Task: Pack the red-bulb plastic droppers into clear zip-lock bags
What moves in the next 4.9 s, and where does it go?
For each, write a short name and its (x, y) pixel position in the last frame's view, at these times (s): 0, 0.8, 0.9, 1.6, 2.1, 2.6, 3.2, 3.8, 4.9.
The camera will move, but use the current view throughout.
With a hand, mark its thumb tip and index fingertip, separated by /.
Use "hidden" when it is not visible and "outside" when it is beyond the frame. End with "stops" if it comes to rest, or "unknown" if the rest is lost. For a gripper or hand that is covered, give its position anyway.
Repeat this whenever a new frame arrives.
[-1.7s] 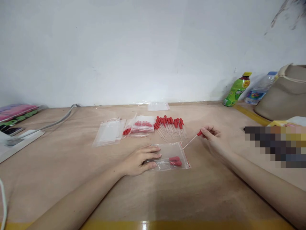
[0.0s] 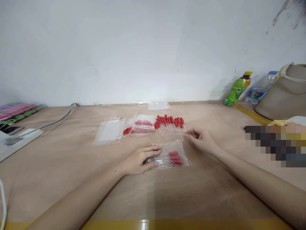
red-bulb plastic dropper: (183, 128) (188, 126) (191, 129) (178, 151) (165, 150) (166, 151) (166, 151) (166, 151) hidden
red-bulb plastic dropper: hidden hidden hidden hidden hidden (182, 125) (188, 126) (184, 139) (168, 149)
left hand: (157, 165)/(163, 152) (158, 165)/(163, 154) (157, 165)/(163, 153) (157, 164)/(162, 146) (157, 164)/(162, 147) (156, 164)/(162, 151) (156, 164)/(163, 151) (156, 164)/(163, 150) (157, 164)/(162, 145)
right hand: (185, 136)/(185, 135) (185, 113)/(188, 114) (193, 114)/(195, 115) (187, 151)/(187, 149) (178, 148)/(178, 150) (178, 121)/(180, 119) (185, 112)/(187, 115) (193, 130)/(195, 132) (179, 145)/(177, 148)

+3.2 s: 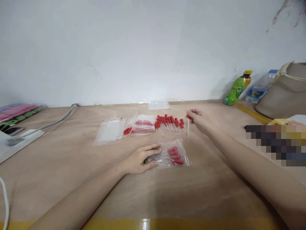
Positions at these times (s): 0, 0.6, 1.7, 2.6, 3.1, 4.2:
red-bulb plastic dropper: (189, 125) (185, 139) (169, 148) (165, 148) stops
red-bulb plastic dropper: hidden hidden (184, 127) (185, 127) (192, 135) (194, 149)
right hand: (185, 111)/(188, 114) (193, 129)/(196, 132) (179, 145)/(178, 147) (182, 120)/(184, 123) (199, 125)/(203, 125) (180, 153)/(188, 156)

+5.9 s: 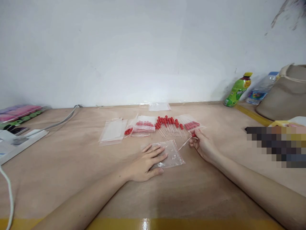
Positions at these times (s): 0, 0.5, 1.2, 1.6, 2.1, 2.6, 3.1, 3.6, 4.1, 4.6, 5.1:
red-bulb plastic dropper: (187, 141) (181, 141) (171, 157) (172, 154) (168, 157) stops
red-bulb plastic dropper: hidden hidden hidden hidden (184, 132) (184, 132) (184, 131) (185, 128) (183, 140) (171, 153) (166, 154)
left hand: (163, 172)/(169, 155) (163, 172)/(169, 151) (161, 170)/(169, 152) (158, 167)/(165, 155) (160, 165)/(166, 149) (159, 161)/(163, 153) (157, 162)/(164, 153) (158, 162)/(164, 153) (158, 162)/(163, 148) (158, 163)/(163, 147) (158, 163)/(164, 152)
right hand: (194, 128)/(192, 132) (188, 134)/(185, 135) (177, 157)/(178, 154) (176, 154)/(178, 149) (172, 157)/(178, 154) (176, 146)/(179, 146) (182, 128)/(183, 125) (181, 126)/(183, 128) (190, 134)/(193, 133) (179, 152)/(180, 152) (182, 132)/(182, 132)

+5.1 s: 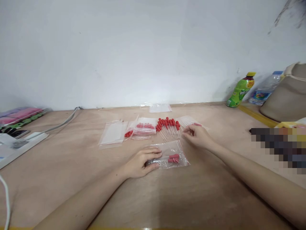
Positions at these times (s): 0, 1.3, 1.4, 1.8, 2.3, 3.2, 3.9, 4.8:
red-bulb plastic dropper: hidden (186, 144) (180, 147) (169, 155) (166, 156) (166, 156) (166, 156) hidden
red-bulb plastic dropper: hidden hidden hidden hidden (179, 133) (188, 138) (174, 152) (166, 153)
left hand: (159, 167)/(165, 155) (159, 166)/(163, 147) (159, 167)/(162, 146) (159, 168)/(163, 147) (159, 168)/(164, 153) (159, 170)/(164, 154) (159, 168)/(163, 148) (159, 168)/(166, 154)
right hand: (184, 134)/(184, 134) (188, 138)/(192, 138) (187, 144)/(188, 143) (182, 152)/(177, 155) (183, 138)/(183, 141) (192, 129)/(196, 128) (182, 151)/(182, 150) (182, 142)/(180, 144)

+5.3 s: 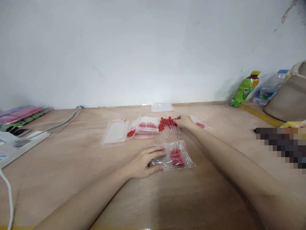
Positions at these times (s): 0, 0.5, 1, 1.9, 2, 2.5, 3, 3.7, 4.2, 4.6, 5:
clear zip-lock bag: (172, 156) (172, 157) (173, 159) (172, 159) (172, 159) (172, 158) (182, 148) (193, 130) (196, 125) stops
clear zip-lock bag: hidden hidden hidden hidden hidden (115, 133) (115, 133) (115, 131) (117, 130) (117, 130) (170, 146)
red-bulb plastic dropper: (178, 127) (180, 127) (188, 143) (172, 155) (171, 155) (169, 152) hidden hidden hidden hidden hidden
left hand: (163, 169)/(168, 153) (163, 169)/(168, 153) (163, 171)/(170, 156) (163, 171)/(168, 149) (163, 171)/(168, 149) (163, 170)/(168, 151) (156, 152)/(155, 139) (122, 130)/(121, 126) (124, 134)/(120, 133) (116, 131)/(118, 132) (150, 154)/(161, 144)
right hand: (174, 120)/(175, 122) (178, 117)/(179, 115) (196, 136)/(199, 135) (183, 152)/(181, 152) (183, 151)/(180, 152) (185, 142)/(182, 144) (192, 137)/(187, 138) unknown

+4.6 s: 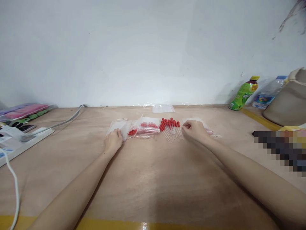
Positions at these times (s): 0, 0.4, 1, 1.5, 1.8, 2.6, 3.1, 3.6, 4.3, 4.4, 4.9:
clear zip-lock bag: (119, 129) (170, 144) (169, 157) (169, 156) (169, 155) stops
red-bulb plastic dropper: (180, 130) (181, 129) (190, 139) (193, 140) (181, 152) (172, 159) (168, 162) stops
red-bulb plastic dropper: hidden hidden hidden hidden hidden hidden hidden hidden (179, 126) (186, 130) (184, 146)
left hand: (118, 130)/(119, 131) (151, 152)/(161, 143) (157, 160)/(165, 152) (161, 165)/(164, 151) (161, 168)/(164, 150) (159, 170)/(164, 154) (158, 172)/(163, 157) (156, 166)/(163, 157) (159, 169)/(163, 153) (159, 169)/(163, 154) (158, 168)/(162, 150)
right hand: (184, 127)/(184, 128) (177, 125)/(177, 125) (193, 131)/(195, 128) (193, 133)/(199, 131) (188, 146)/(188, 146) (183, 163)/(181, 160) (180, 160)/(185, 162) (180, 138)/(182, 138) (181, 116)/(182, 114) (188, 117)/(190, 114) (192, 136)/(193, 134)

